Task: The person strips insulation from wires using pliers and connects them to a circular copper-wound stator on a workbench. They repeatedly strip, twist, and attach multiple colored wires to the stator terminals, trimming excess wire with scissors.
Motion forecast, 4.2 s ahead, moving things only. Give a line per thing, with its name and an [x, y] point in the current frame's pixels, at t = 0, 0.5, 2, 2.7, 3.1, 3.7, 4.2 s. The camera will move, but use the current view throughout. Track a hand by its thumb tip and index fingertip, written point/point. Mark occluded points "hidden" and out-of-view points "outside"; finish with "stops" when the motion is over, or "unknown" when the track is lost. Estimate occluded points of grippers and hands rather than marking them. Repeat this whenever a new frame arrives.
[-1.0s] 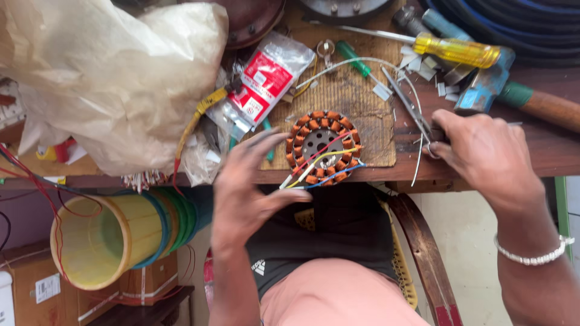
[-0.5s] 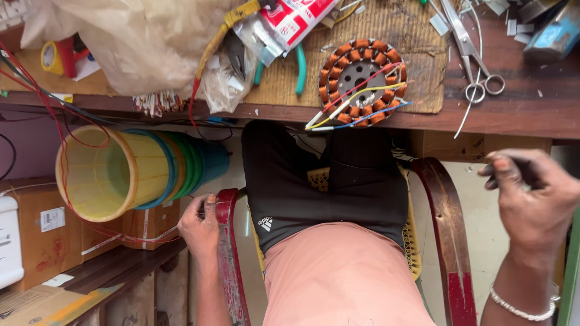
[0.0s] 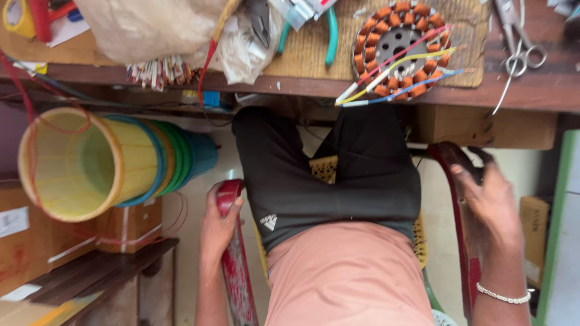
bunch of colored stator lead wires: [394, 68] [394, 68] [394, 68] [394, 68] [394, 68] [446, 63] [465, 38]
left hand: [237, 200]/[220, 183] [239, 173]/[243, 168] [220, 158]/[217, 155] outside [425, 60]/[419, 20] [391, 82]/[401, 60] [401, 61]/[401, 38]
right hand: [455, 167]/[473, 155] [473, 140]/[472, 144] [471, 152]/[476, 146] [473, 154]/[482, 152] [494, 148]/[503, 144] [458, 71]/[465, 46] [414, 58]/[416, 42]

